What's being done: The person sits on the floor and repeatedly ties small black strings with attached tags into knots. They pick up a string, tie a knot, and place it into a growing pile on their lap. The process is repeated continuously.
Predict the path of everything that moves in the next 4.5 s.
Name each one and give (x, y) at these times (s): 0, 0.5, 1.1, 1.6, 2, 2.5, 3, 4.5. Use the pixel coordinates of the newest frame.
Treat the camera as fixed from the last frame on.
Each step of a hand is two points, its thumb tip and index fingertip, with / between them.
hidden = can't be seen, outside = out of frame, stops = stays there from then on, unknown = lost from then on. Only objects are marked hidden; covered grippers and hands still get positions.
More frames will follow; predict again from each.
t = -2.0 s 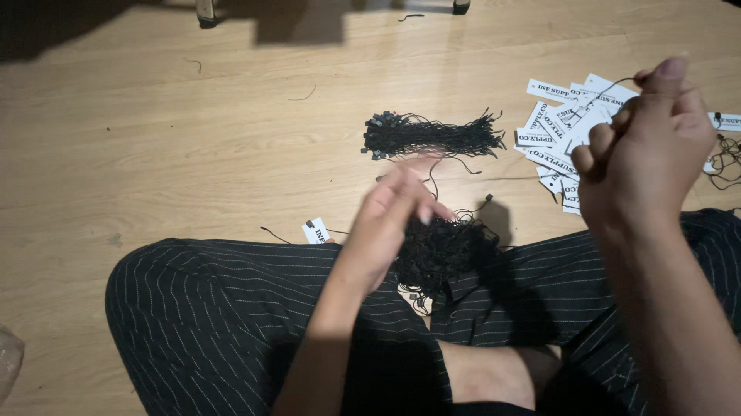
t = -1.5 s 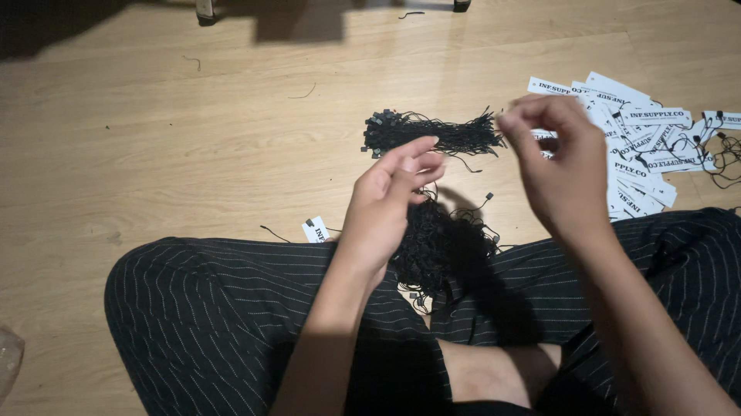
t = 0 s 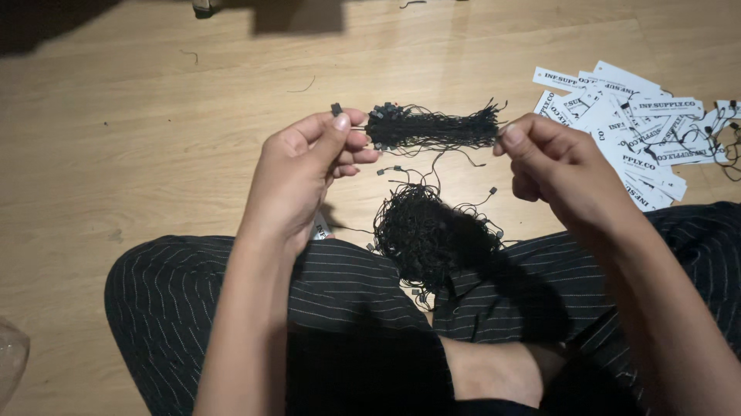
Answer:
black string with plastic clasp: (419, 132) (441, 135) (434, 135) hidden hidden hidden hidden hidden
left hand: (347, 121)/(364, 120) (379, 127)/(379, 133) (400, 154)/(384, 148) (428, 224)/(419, 209) (437, 229)/(432, 207) (431, 212)/(431, 209) (438, 209)/(440, 192) (426, 190)/(420, 216)
right hand: (505, 133)/(499, 157) (509, 131)/(518, 145) (489, 147)/(496, 142) (440, 213)/(431, 207) (441, 205)/(436, 196) (433, 208)/(436, 200) (446, 192)/(445, 210) (446, 184)/(440, 183)

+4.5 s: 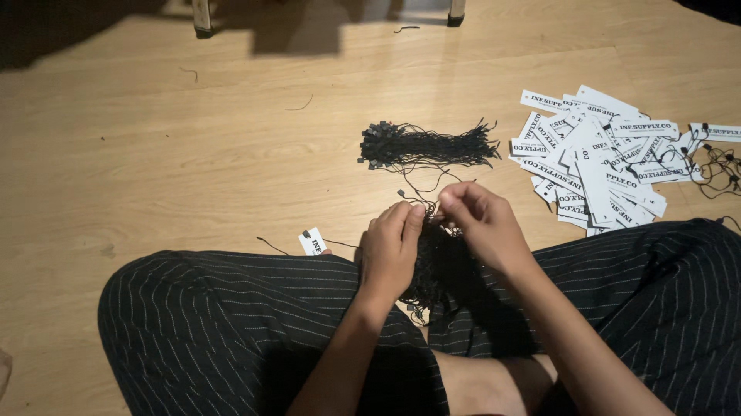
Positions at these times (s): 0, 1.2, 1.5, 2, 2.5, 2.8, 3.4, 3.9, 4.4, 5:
black string with plastic clasp: (435, 215) (437, 201) (439, 200) (436, 202) (433, 201) (430, 199) (403, 166) (430, 139) (422, 136) hidden
left hand: (422, 205)/(416, 231) (427, 179)/(432, 184) (433, 168)/(436, 181) (430, 185)/(436, 187) (430, 187)/(435, 191) (422, 179)/(429, 180) (350, 111)/(363, 101) (364, 134)/(362, 133) (368, 132)/(371, 133) (420, 226)/(411, 218)
right hand: (440, 199)/(435, 198) (442, 183)/(442, 170) (445, 173)/(442, 162) (437, 191)/(448, 175) (434, 194)/(447, 173) (430, 184)/(443, 153) (450, 196)/(439, 207) (500, 134)/(500, 130) (476, 132)/(479, 131) (435, 237)/(430, 226)

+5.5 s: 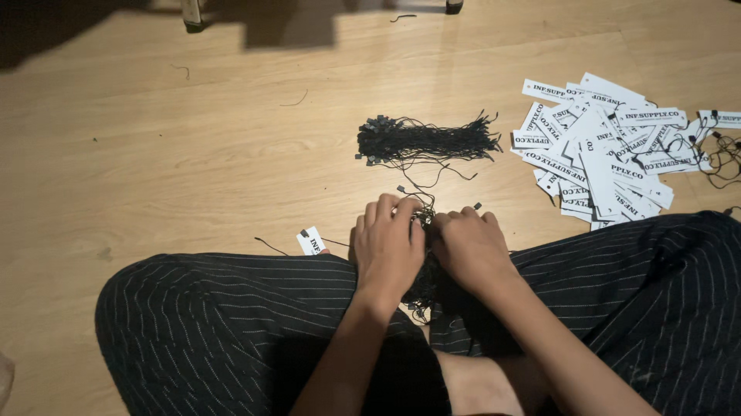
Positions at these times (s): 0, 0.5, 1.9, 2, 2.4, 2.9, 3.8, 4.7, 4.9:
black string with plastic clasp: hidden hidden (428, 212) (427, 213) (423, 215) (419, 217) (397, 202) (370, 216) (394, 224)
left hand: (418, 223)/(416, 210) (441, 221)/(436, 220) (427, 210)/(424, 203) (430, 210)/(428, 201) (419, 205)/(420, 200) (389, 179)/(420, 173) (365, 161)/(399, 156) (329, 171)/(367, 168) (363, 178)/(398, 177)
right hand: (441, 240)/(437, 232) (440, 208)/(440, 211) (427, 203)/(428, 197) (430, 200)/(432, 195) (442, 190)/(437, 193) (470, 214)/(471, 215) (422, 224)/(407, 210) (422, 232)/(427, 235) (404, 253)/(408, 241)

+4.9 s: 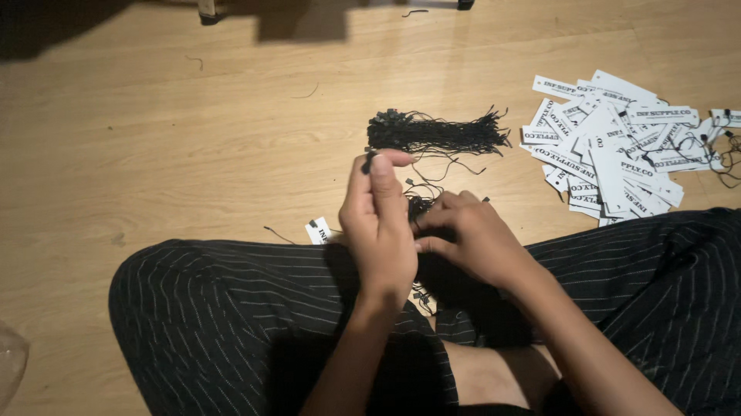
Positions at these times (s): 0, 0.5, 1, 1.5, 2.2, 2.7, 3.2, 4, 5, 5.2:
black string with plastic clasp: (406, 211) (414, 215) (403, 207) (418, 200) (442, 178) (426, 150) (441, 130) hidden hidden hidden
left hand: (378, 165)/(411, 165) (388, 171)/(418, 172) (358, 159)/(393, 153) (390, 157)/(420, 161) (426, 151)/(447, 173) (374, 130)/(399, 132) (390, 121)/(382, 126) (406, 155)/(399, 150) (423, 226)/(420, 228) (416, 209)/(414, 218)
right hand: (413, 244)/(416, 233) (428, 225)/(424, 226) (429, 230)/(435, 229) (430, 212)/(433, 210) (442, 171)/(424, 156) (481, 168)/(463, 182) (500, 129)/(509, 137) (461, 168)/(460, 152) (444, 193)/(440, 199) (471, 197)/(458, 190)

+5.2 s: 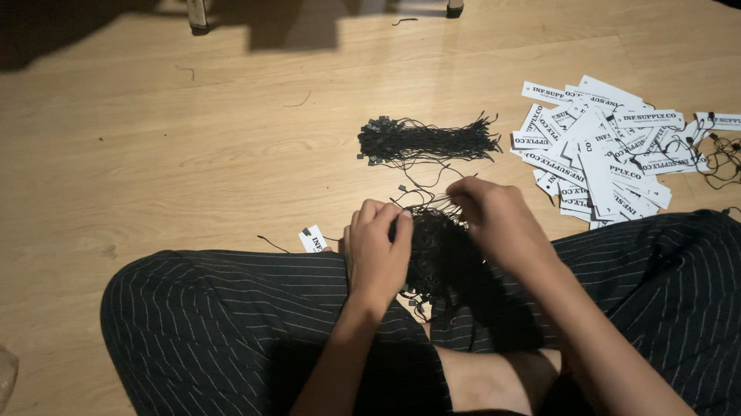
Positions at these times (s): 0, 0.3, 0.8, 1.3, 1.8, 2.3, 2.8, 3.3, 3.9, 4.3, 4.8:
black string with plastic clasp: hidden hidden hidden hidden hidden hidden (435, 226) (446, 227) (459, 216) (454, 204) (419, 190)
left hand: (408, 216)/(406, 224) (391, 216)/(397, 223) (448, 232)/(439, 215) (428, 217)/(425, 220) (423, 224)/(413, 223) (429, 239)/(426, 228) (424, 229)/(420, 225) (421, 232)/(415, 231) (425, 229)/(413, 208) (447, 196)/(453, 205) (384, 152)/(409, 169)
right hand: (463, 203)/(449, 197) (464, 201)/(458, 197) (446, 209)/(437, 199) (439, 214)/(432, 209) (458, 214)/(446, 206) (430, 238)/(416, 223) (447, 235)/(439, 220) (466, 237)/(461, 225) (490, 217)/(477, 207) (464, 206)/(457, 194) (425, 205)/(413, 193)

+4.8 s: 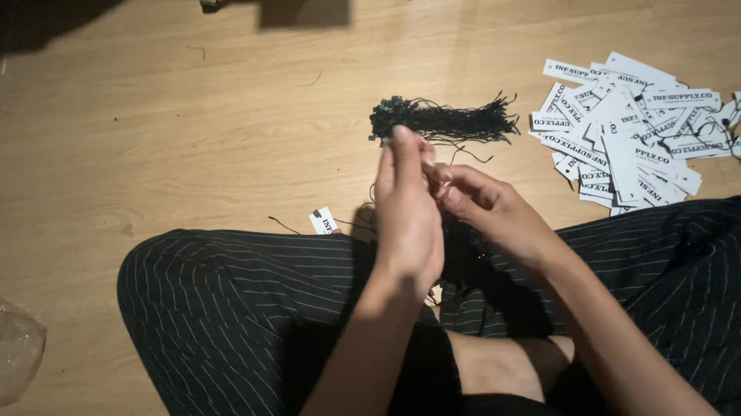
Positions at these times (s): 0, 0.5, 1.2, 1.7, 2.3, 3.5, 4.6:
black string with plastic clasp: (431, 171) (401, 161) (437, 114) (441, 109) hidden hidden hidden
left hand: (395, 131)/(421, 148) (314, 126)/(342, 131) (384, 83)/(392, 83) (384, 107)/(376, 116) (437, 207)/(433, 204) (433, 193)/(438, 185) (448, 202)/(446, 198)
right hand: (437, 187)/(424, 175) (477, 193)/(472, 191) (497, 135)/(478, 146) (499, 107)/(505, 112) (445, 204)/(441, 197) (458, 238)/(449, 227) (473, 205)/(473, 197)

